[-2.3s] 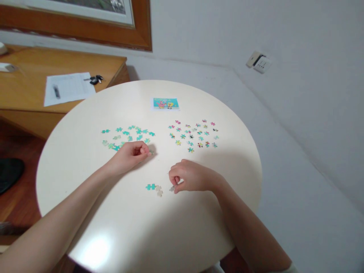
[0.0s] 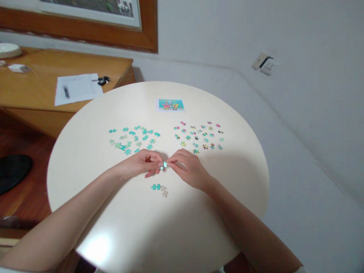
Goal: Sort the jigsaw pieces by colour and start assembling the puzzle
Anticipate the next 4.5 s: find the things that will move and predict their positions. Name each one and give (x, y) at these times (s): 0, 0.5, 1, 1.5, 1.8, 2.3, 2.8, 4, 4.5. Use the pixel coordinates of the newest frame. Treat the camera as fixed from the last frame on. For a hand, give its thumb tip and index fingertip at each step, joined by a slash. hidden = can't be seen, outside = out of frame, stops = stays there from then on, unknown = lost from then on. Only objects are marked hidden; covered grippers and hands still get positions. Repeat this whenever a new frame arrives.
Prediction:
teal and white jigsaw piece: (164, 165) (163, 165) (125, 146) (119, 159) stops
teal jigsaw piece: (156, 187) (156, 187) (156, 187) (156, 187) (156, 187) (156, 186) (154, 179) (130, 146) (136, 144)
left hand: (166, 168)/(161, 170) (165, 165)/(159, 169) (126, 150)/(116, 154) (120, 161)/(114, 163) (119, 160)/(109, 158) (123, 151)/(107, 152) (144, 150)/(132, 158) (137, 148)/(123, 154) (142, 148)/(129, 154)
right hand: (168, 163)/(168, 167) (168, 163)/(169, 167) (170, 161)/(170, 166) (169, 163)/(169, 168) (158, 180)/(160, 178) (155, 193)/(158, 188) (156, 179)/(158, 181) (164, 203)/(166, 191) (162, 192)/(161, 187)

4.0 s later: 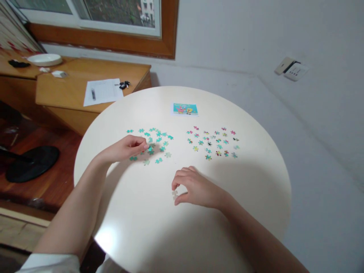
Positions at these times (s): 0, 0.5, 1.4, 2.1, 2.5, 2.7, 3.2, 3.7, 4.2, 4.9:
teal jigsaw piece: (146, 146) (151, 145) (149, 142) (128, 148) (129, 151) (129, 152) (129, 152) hidden hidden hidden
yellow and black jigsaw piece with beige back: (175, 195) (176, 187) (183, 164) (184, 162) (184, 161) (184, 161) (184, 161) (228, 139) (224, 160) (222, 163)
left hand: (151, 149)/(138, 154) (156, 149)/(144, 154) (150, 144)/(138, 150) (128, 152)/(117, 156) (128, 152)/(116, 155) (128, 153)/(115, 155) (127, 152)/(115, 153) (130, 140)/(118, 145) (143, 138)/(135, 144) (144, 139)/(136, 145)
right hand: (174, 206)/(175, 194) (173, 195)/(172, 189) (181, 165)/(181, 165) (184, 159)/(180, 162) (185, 158)/(181, 161) (185, 158)/(181, 161) (186, 158)/(181, 161) (224, 140)/(224, 138) (223, 159)/(224, 160) (223, 162)/(226, 160)

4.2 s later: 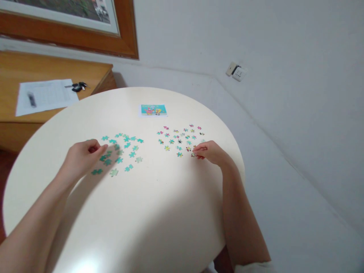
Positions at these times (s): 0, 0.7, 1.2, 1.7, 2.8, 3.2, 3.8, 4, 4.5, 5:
left hand: (107, 147)/(97, 155) (108, 148)/(99, 156) (107, 147)/(99, 155) (108, 147)/(99, 155) (185, 171)/(182, 156) (185, 171)/(184, 159) (159, 153)/(152, 139) (150, 151)/(142, 140) (137, 143)/(133, 138) (125, 141)/(129, 142)
right hand: (194, 154)/(194, 154) (194, 156)/(196, 154) (187, 153)/(186, 154) (180, 158)/(179, 157) (190, 150)/(186, 149) (190, 146)/(187, 143) (186, 145)/(182, 143) (183, 147)/(178, 145) (179, 149)/(174, 148) (178, 150)/(173, 151)

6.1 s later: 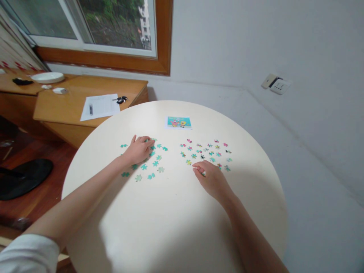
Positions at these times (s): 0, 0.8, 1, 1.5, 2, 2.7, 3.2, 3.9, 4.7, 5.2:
left hand: (148, 147)/(155, 144) (133, 150)/(140, 148) (137, 154)/(141, 148) (141, 158)/(145, 150) (130, 157)/(135, 153) (125, 152)/(128, 147) (122, 164)/(127, 157) (120, 159)/(124, 152) (127, 166)/(130, 155) (133, 160)/(136, 152)

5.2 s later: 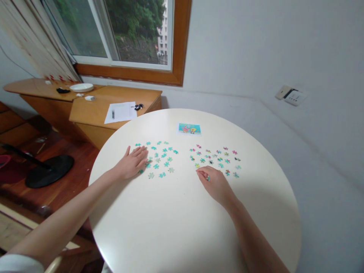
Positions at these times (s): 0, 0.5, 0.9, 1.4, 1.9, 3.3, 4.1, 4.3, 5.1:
left hand: (146, 160)/(149, 153) (144, 165)/(146, 160) (151, 167)/(152, 158) (154, 169)/(156, 158) (156, 166)/(158, 156) (134, 182)/(138, 168) (148, 183)/(151, 167) unknown
right hand: (200, 172)/(196, 176) (200, 173)/(195, 176) (199, 173)/(195, 177) (199, 173)/(195, 177) (200, 173)/(195, 177) (196, 175)/(193, 179) (196, 175)/(192, 179) (196, 176)/(191, 180) (169, 190)/(167, 174)

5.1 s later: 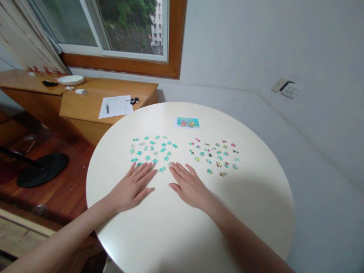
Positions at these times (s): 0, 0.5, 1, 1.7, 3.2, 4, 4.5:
left hand: (149, 188)/(157, 170) (152, 188)/(159, 170) (159, 180)/(160, 162) (164, 186)/(171, 170) (171, 212)/(175, 189) (154, 153)/(152, 144) (155, 144)/(153, 137)
right hand: (170, 184)/(167, 168) (171, 178)/(169, 164) (160, 165)/(162, 156) (202, 183)/(207, 167) (193, 194)/(189, 179) (155, 154)/(160, 143) (155, 145)/(159, 136)

